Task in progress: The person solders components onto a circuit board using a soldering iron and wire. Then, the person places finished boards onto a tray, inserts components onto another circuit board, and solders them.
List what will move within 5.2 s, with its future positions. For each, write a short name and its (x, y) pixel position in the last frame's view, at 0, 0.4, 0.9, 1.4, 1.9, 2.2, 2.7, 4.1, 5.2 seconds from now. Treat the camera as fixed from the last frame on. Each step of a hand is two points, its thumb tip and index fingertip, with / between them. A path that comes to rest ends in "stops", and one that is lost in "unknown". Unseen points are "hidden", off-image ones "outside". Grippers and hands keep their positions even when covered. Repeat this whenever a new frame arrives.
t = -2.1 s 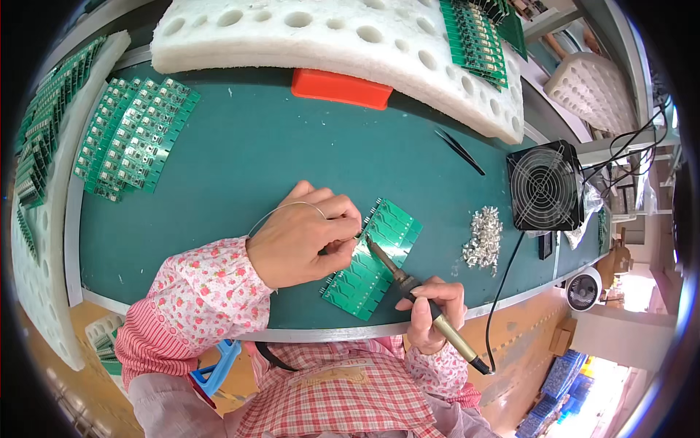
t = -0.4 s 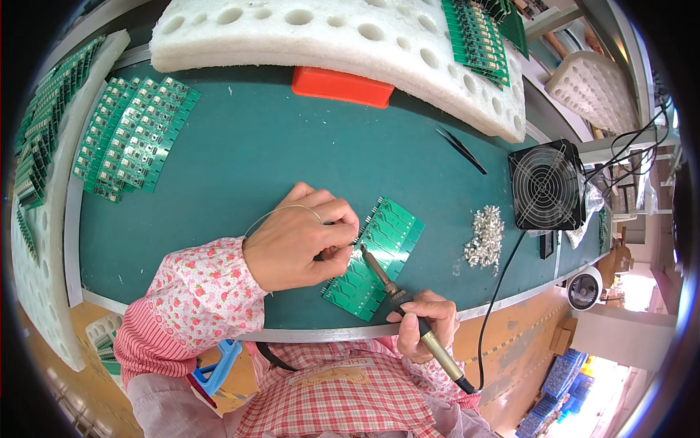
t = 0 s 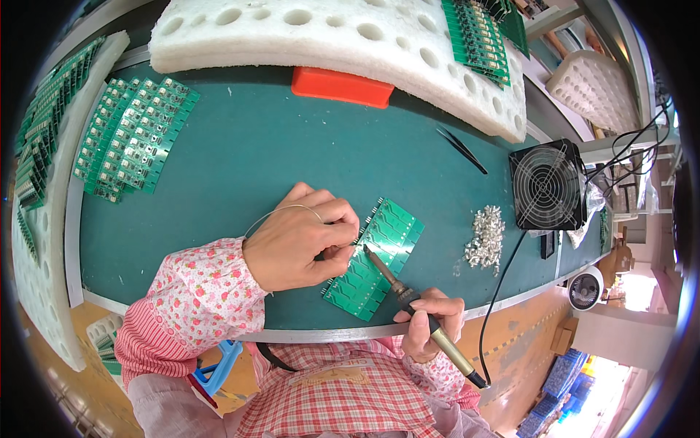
soldering iron: (419, 309) (418, 309) (419, 307) (421, 304) (417, 305) (415, 305) (435, 311) (407, 321) (411, 317)
thin solder wire: (288, 207) (291, 206) (291, 206) (291, 204) (292, 206) (293, 206) (278, 220) (284, 226) (286, 221)
right hand: (420, 310)/(423, 302) (408, 307)/(418, 299) (416, 306)/(421, 298) (414, 303)/(422, 297) (405, 301)/(417, 294) (411, 305)/(418, 294) (440, 313)/(437, 302) (397, 319)/(408, 313) (404, 318)/(411, 308)

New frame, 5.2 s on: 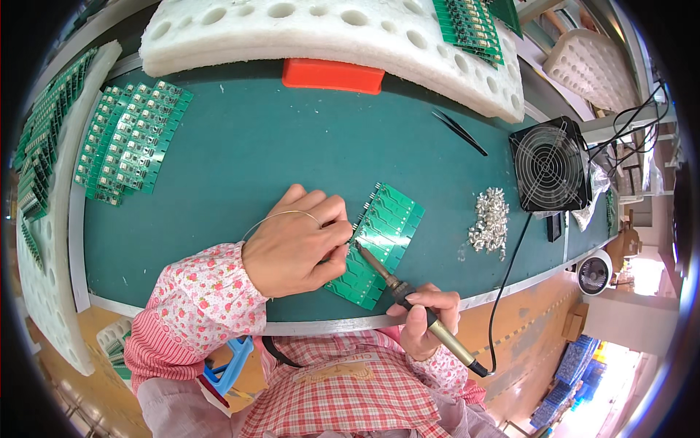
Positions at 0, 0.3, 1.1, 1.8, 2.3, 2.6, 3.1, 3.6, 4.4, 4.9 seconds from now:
soldering iron: (416, 304) (415, 304) (415, 302) (425, 305) (401, 296) (440, 304) (429, 307) (417, 309) (406, 319) (414, 319)
thin solder wire: (284, 212) (283, 211) (284, 211) (267, 213) (292, 315) (261, 236) (267, 226) (268, 230) stops
left hand: (335, 251)/(327, 249) (336, 250)/(328, 249) (338, 247)/(329, 246) (329, 246)/(323, 243) (335, 320)/(327, 320) (310, 264)/(293, 268) (318, 267)/(294, 272) (315, 272)/(295, 273) (318, 273)/(304, 275) (318, 273)/(306, 274)

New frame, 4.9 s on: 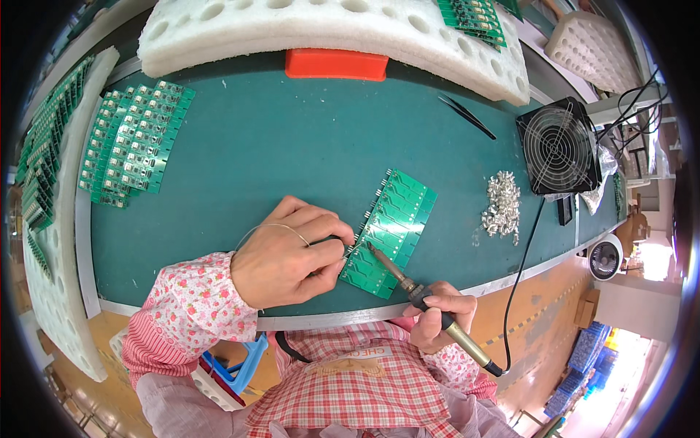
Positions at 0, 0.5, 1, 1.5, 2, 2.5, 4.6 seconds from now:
soldering iron: (431, 307) (427, 299) (429, 298) (428, 295) (427, 296) (426, 296) (418, 318)
right hand: (421, 308)/(434, 298) (427, 303)/(431, 291) (422, 299)/(431, 288) (422, 298)/(432, 286) (418, 297)/(428, 288) (423, 297)/(430, 288) (404, 313)/(418, 307)

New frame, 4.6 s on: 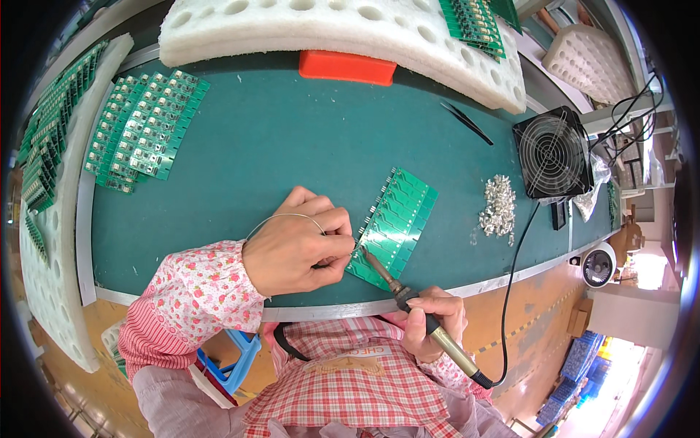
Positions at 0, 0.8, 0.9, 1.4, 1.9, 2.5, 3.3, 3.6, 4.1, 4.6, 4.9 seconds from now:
soldering iron: (419, 311) (433, 297) (423, 277) (417, 258) (424, 263) (420, 314) (416, 311) (414, 310) (414, 310) (423, 311) (423, 312)
thin solder wire: (291, 215) (289, 207) (289, 208) (293, 214) (296, 216) (330, 228) stops
left hand: (337, 262)/(326, 260) (333, 255)/(322, 254) (333, 255)/(326, 252) (352, 259)/(348, 237) (361, 256)/(351, 235) (364, 254)/(351, 238) stops
right hand: (405, 307)/(419, 301) (412, 297)/(429, 285) (394, 288)/(418, 266) (373, 279)/(414, 242) (380, 284)/(425, 251) (415, 316)/(426, 303) (405, 316)/(417, 303) (403, 315)/(416, 303) (402, 313)/(417, 303) (416, 315)/(425, 302) (417, 315)/(426, 302)

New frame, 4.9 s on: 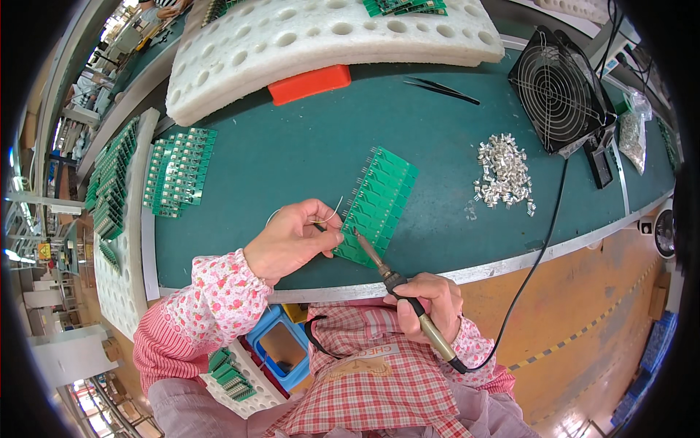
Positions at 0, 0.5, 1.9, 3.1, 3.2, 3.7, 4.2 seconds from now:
soldering iron: (406, 297) (412, 292) (421, 268) (407, 270) (410, 272) (408, 271) (434, 273)
thin solder wire: (315, 222) (313, 221) (291, 200) (292, 204) (291, 203) (293, 205) (280, 207)
left hand: (343, 238)/(337, 229) (341, 237)/(337, 228) (328, 239)/(307, 241) (332, 241)/(315, 242) (332, 240)/(315, 241) (335, 241)/(321, 241) (328, 238)/(316, 235)
right hand: (400, 300)/(407, 286) (403, 300)/(414, 281) (418, 261)/(422, 258) (407, 265)/(416, 262) (408, 266)/(417, 263) (410, 266)/(412, 262) (423, 275)/(431, 266)

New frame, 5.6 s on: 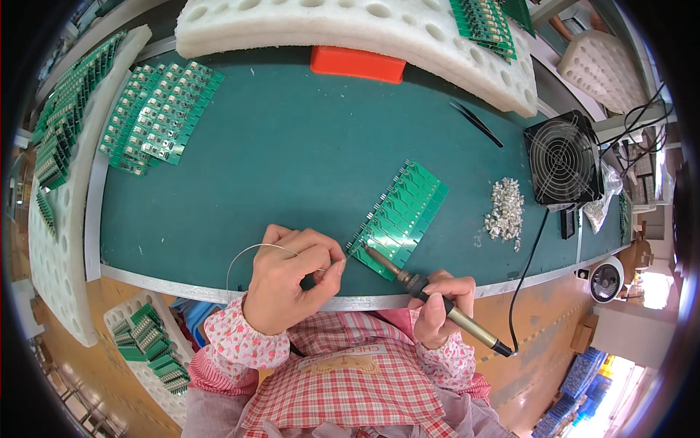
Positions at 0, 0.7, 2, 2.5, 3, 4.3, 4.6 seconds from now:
left hand: (335, 268)/(318, 279) (336, 265)/(320, 277) (338, 259)/(322, 270) (340, 256)/(326, 265) (343, 255)/(329, 264) (331, 260)/(315, 271) (332, 267)/(319, 275)
right hand: (437, 293)/(434, 287) (410, 303)/(423, 296) (412, 302)/(422, 295) (416, 302)/(424, 292) (419, 297)/(424, 289) (435, 303)/(434, 293) (418, 306)/(427, 297)

